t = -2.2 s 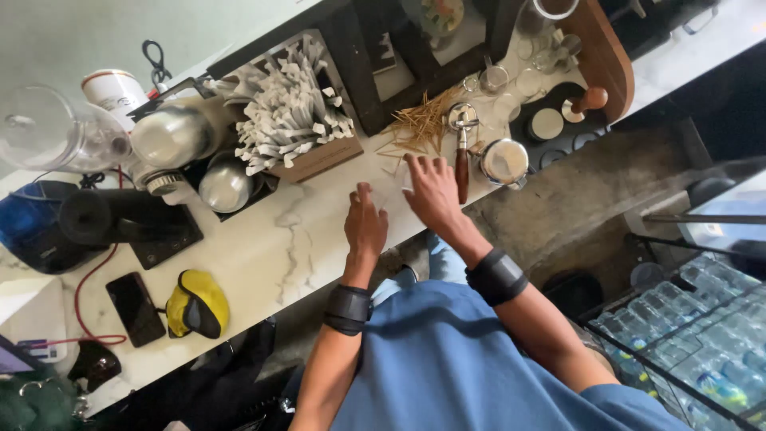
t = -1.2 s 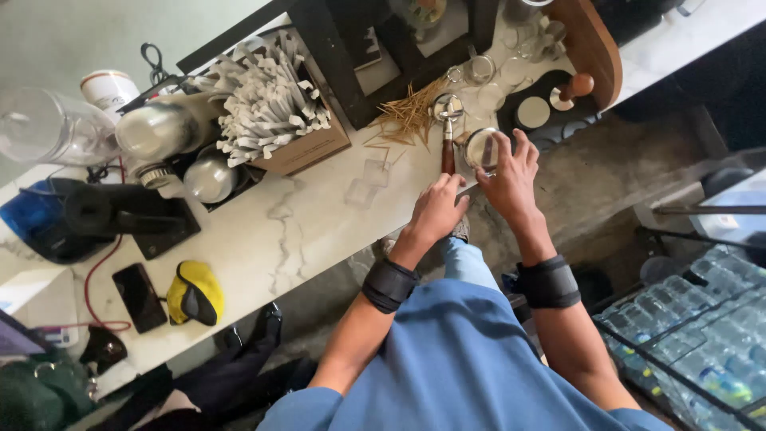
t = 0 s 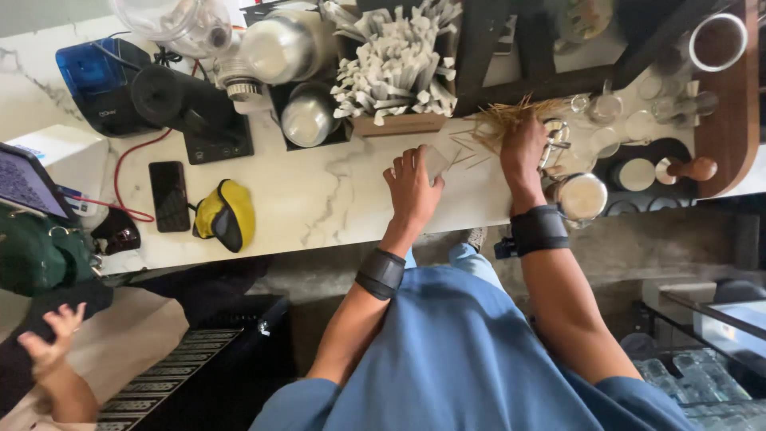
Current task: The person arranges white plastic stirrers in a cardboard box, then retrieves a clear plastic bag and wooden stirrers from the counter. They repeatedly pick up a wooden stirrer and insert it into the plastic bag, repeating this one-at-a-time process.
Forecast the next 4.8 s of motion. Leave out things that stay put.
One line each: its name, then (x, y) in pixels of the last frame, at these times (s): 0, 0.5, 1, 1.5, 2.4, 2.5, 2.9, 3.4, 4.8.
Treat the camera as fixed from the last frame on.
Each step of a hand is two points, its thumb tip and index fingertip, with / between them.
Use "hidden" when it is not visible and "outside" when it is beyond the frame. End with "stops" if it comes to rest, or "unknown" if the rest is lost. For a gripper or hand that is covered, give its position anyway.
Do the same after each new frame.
clear square plastic lid: (434, 159) (419, 156) (411, 160) stops
left hand: (438, 178)/(423, 147) (421, 179)/(416, 140) (416, 184)/(399, 139) (421, 205)/(406, 185) (426, 187)/(427, 192) (426, 186)/(427, 190) (421, 189)/(420, 191) (413, 188)/(413, 182) (419, 193)/(416, 188)
right hand: (509, 122)/(519, 112) (509, 123)/(516, 116) (507, 147)/(510, 134) (430, 187)/(430, 188) (460, 160)/(455, 151) (460, 164)/(456, 157) (462, 162)/(464, 155) (441, 168)/(440, 159) (423, 178)/(423, 178)

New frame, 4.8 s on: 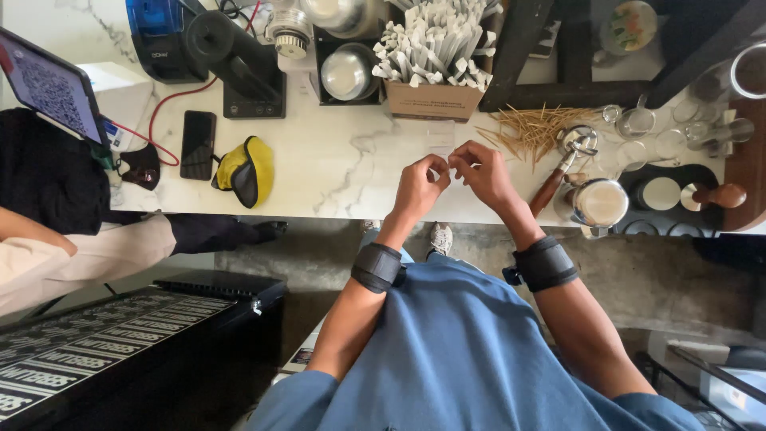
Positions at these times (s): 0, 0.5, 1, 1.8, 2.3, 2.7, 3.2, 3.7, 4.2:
left hand: (447, 175)/(446, 170) (445, 179)/(443, 175) (437, 168)/(434, 163) (432, 165)/(431, 163) (435, 167)/(433, 166) (438, 169)/(434, 167) stops
right hand: (454, 161)/(453, 162) (458, 157)/(457, 159) (456, 162)/(453, 157) (448, 169)/(451, 168) (447, 173)/(446, 171) (450, 175)/(450, 171) (448, 176)/(447, 168) (446, 176)/(447, 168) (450, 170)/(450, 163)

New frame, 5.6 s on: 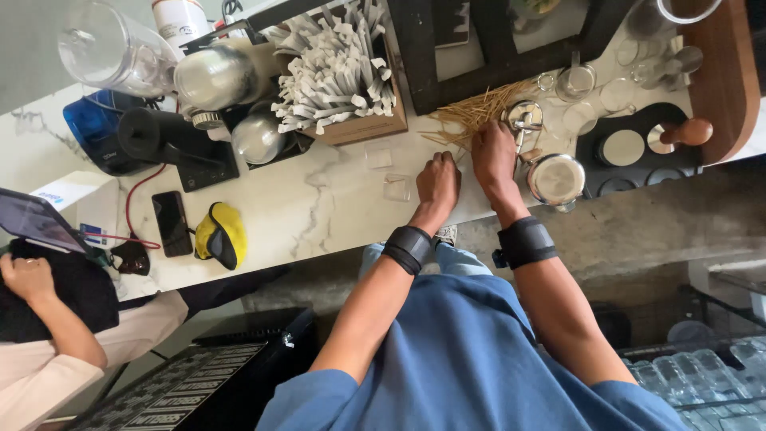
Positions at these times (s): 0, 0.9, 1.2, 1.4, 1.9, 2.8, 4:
small bunch of wooden stirrers: hidden (402, 172) (375, 172) (370, 179) (381, 178) (372, 174) (380, 175)
left hand: (452, 169)/(449, 164) (406, 180)/(406, 178) (379, 183)/(381, 177) (374, 184)/(377, 179) (381, 187)/(379, 182) (371, 183)/(367, 169) (377, 179)/(372, 171)
right hand: (480, 132)/(483, 130) (421, 175)/(422, 176) (391, 187)/(392, 186) (383, 191)/(384, 189) (389, 180)/(385, 169) (382, 178)/(380, 174) (388, 175)/(385, 170)

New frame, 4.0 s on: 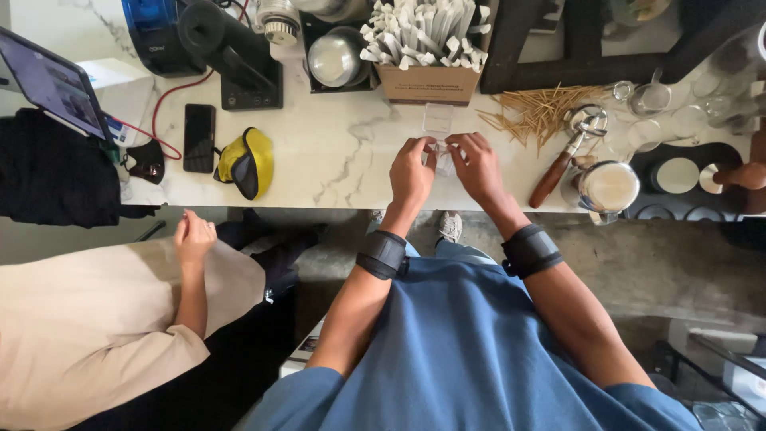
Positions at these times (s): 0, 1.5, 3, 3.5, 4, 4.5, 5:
small bunch of wooden stirrers: hidden hidden hidden hidden hidden (531, 137) (501, 137)
left hand: (434, 152)/(432, 142) (451, 156)/(443, 154) (483, 156)/(486, 152) (510, 155)/(513, 127) (520, 144)/(524, 132) (527, 133)/(534, 135) (511, 134)/(514, 139)
right hand: (449, 149)/(448, 143) (455, 172)/(459, 151) (518, 133)/(526, 118) (540, 120)/(560, 100) (545, 122)/(555, 116) (566, 125)/(561, 120) (514, 149)/(511, 143)

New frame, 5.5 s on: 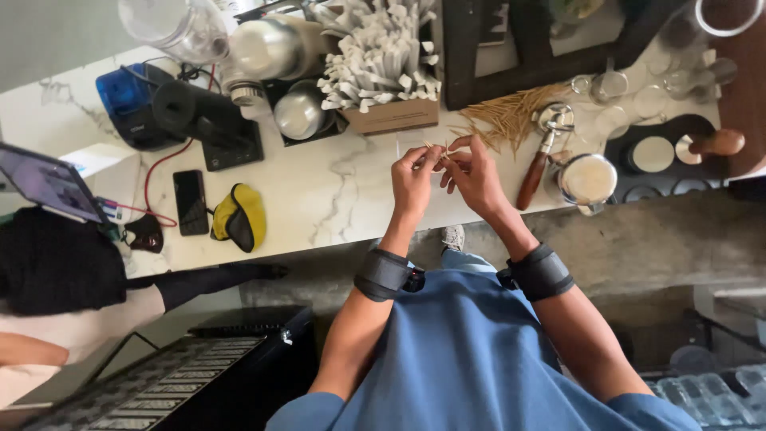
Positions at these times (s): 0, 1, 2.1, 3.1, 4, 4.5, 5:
small bunch of wooden stirrers: (445, 151) (429, 151) (422, 168) (436, 167) hidden hidden hidden
small bunch of wooden stirrers: hidden hidden hidden hidden (499, 131) (481, 136) (414, 146)
left hand: (438, 150)/(442, 152) (431, 154)/(433, 149) (409, 166)/(412, 162) (492, 150)/(493, 124) (487, 131)/(496, 134) (475, 134)/(484, 134) (421, 149)/(422, 148)
right hand: (447, 160)/(450, 154) (440, 164)/(438, 164) (426, 159)/(427, 156) (500, 125)/(512, 112) (512, 126)/(518, 119) (485, 154)/(488, 147) (454, 156)/(453, 153)

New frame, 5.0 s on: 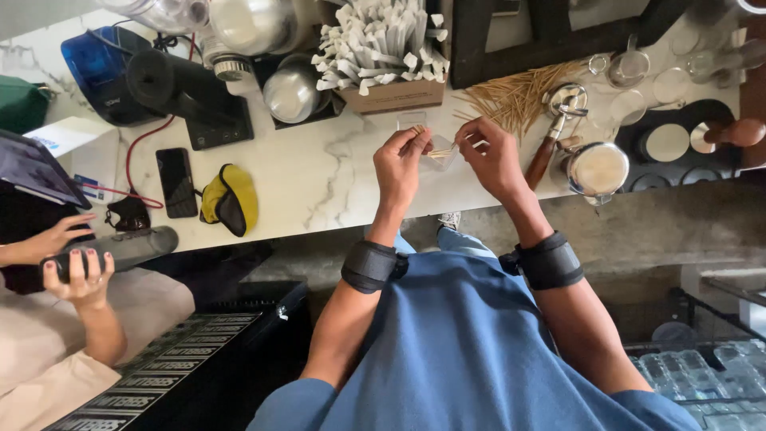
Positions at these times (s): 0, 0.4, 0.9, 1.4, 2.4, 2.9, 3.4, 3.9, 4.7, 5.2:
small bunch of wooden stirrers: (420, 131) (411, 143) (428, 145) (435, 137) (443, 145) (431, 151) stops
left hand: (427, 134)/(428, 133) (417, 147)/(418, 143) (432, 147)/(434, 143) (433, 138)/(437, 134) (417, 151)/(421, 149) (420, 156)/(422, 158) (427, 155)/(424, 151) (422, 153)/(420, 156) (424, 157)/(422, 156) (424, 161)/(423, 156)
right hand: (461, 142)/(461, 139) (439, 151)/(436, 145) (437, 152)/(435, 146) (444, 147)/(442, 145) (454, 141)/(454, 136) (438, 154)/(438, 151) (435, 157)/(434, 147) (447, 153)/(446, 150) (441, 155)/(439, 146) (439, 155)/(434, 140)

